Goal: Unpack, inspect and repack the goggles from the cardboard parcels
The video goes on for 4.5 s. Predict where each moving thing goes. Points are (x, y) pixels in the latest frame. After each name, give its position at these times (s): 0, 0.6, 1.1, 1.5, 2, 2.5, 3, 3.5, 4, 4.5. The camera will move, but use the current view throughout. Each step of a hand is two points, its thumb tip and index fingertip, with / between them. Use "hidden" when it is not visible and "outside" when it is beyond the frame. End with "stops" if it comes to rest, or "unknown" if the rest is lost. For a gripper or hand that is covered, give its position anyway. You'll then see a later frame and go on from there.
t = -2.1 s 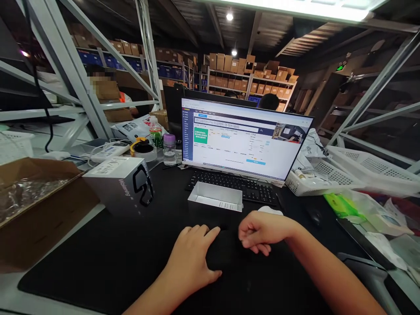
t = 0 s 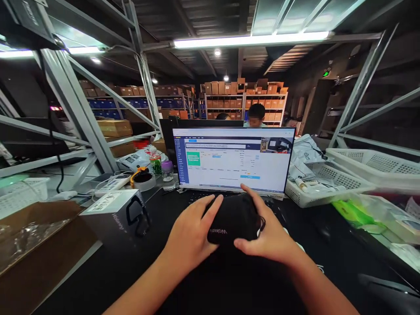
black Wakening goggles case: (233, 219) (268, 193) (234, 232) (257, 220) (250, 223) (252, 221) (205, 260) (199, 273) (201, 272) (193, 267)
silver inner box tray: (207, 235) (208, 240) (209, 287) (210, 288) (196, 274) (191, 283) (191, 283) (199, 280) (201, 282) (194, 288)
white paper strip: hidden hidden hidden hidden hidden (178, 253) (87, 271) hidden hidden hidden
left hand: (213, 236)/(221, 200) (187, 262)/(193, 261) (190, 311)/outside outside (192, 314)/(206, 296) (160, 286)/(166, 283) (78, 276)/(72, 282) outside/(159, 265) outside/(174, 266) outside/(168, 284)
right hand: (235, 244)/(243, 186) (285, 194)/(290, 171) (253, 212)/(248, 194) (277, 200)/(268, 190) (267, 204)/(261, 191) (268, 202)/(261, 188) (218, 235)/(221, 217) (216, 243)/(228, 252) (226, 253)/(224, 251) (228, 295)/(211, 225)

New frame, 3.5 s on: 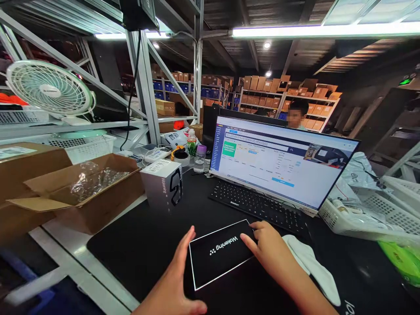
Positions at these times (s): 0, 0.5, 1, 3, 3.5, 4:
black Wakening goggles case: (222, 252) (223, 252) (218, 245) (244, 215) hidden hidden
silver inner box tray: (223, 258) (223, 261) (219, 263) (242, 227) hidden hidden
box sleeve printed with goggles: (163, 185) (163, 185) (163, 185) (200, 201) (233, 226) (245, 256)
black computer mouse: (369, 274) (369, 274) (369, 274) (369, 274) (369, 274) (368, 258)
left hand: (205, 296)/(190, 232) (203, 289)/(201, 237) (196, 283)/(195, 250) (186, 198)/(186, 199) unknown
right hand: (242, 233)/(250, 245) (249, 245)/(246, 243) (249, 283)/(238, 214) (245, 245)/(254, 202) (261, 267)/(266, 218) (342, 247)/(346, 238)

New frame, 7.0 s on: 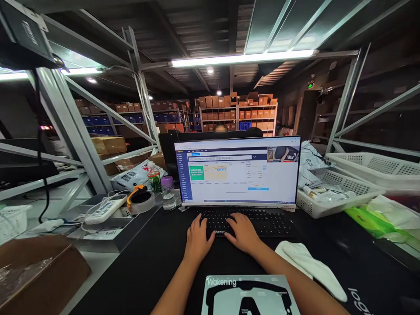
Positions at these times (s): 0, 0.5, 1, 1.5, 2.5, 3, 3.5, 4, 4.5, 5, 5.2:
left hand: (210, 230)/(207, 218) (192, 222)/(188, 219) (216, 233)/(216, 224) (214, 229)/(213, 223) (215, 235)/(212, 224) (212, 230)/(207, 221) (213, 228)/(208, 221) (213, 231)/(211, 223) stops

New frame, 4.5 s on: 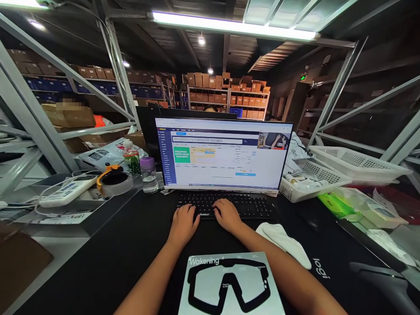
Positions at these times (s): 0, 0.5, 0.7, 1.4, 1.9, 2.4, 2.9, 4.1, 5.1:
right hand: (216, 209)/(212, 208) (207, 215)/(204, 211) (208, 211)/(206, 203) (213, 209)/(209, 205) (226, 202)/(228, 194) (225, 202)/(227, 195) (225, 202)/(228, 195) (210, 214)/(209, 205) (208, 210)/(207, 207)

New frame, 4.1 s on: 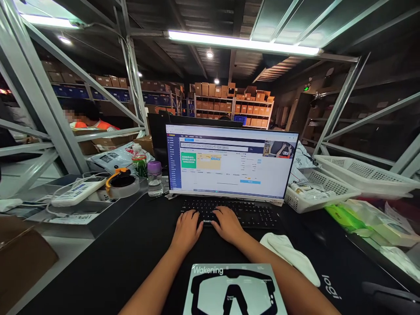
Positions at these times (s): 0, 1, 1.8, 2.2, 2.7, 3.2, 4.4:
right hand: (214, 221)/(213, 212) (213, 217)/(211, 213) (225, 212)/(227, 213) (228, 216)/(221, 218) (217, 219)/(213, 213) (210, 220)/(209, 214) (215, 220)/(214, 204)

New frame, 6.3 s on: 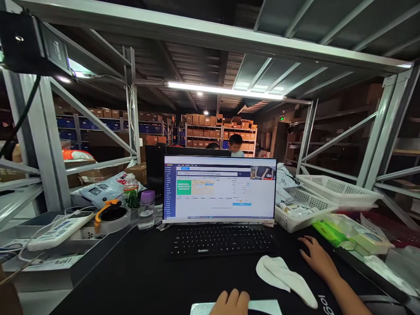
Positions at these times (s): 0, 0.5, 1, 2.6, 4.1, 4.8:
box sleeve printed with goggles: hidden (229, 265) (219, 246) outside outside outside
gray handheld barcode scanner: (387, 305) (387, 305) outside hidden outside outside
right hand: (303, 249)/(298, 240) (304, 238)/(303, 226) outside (361, 295)/(364, 282) (304, 250)/(300, 240) (303, 250)/(299, 241)

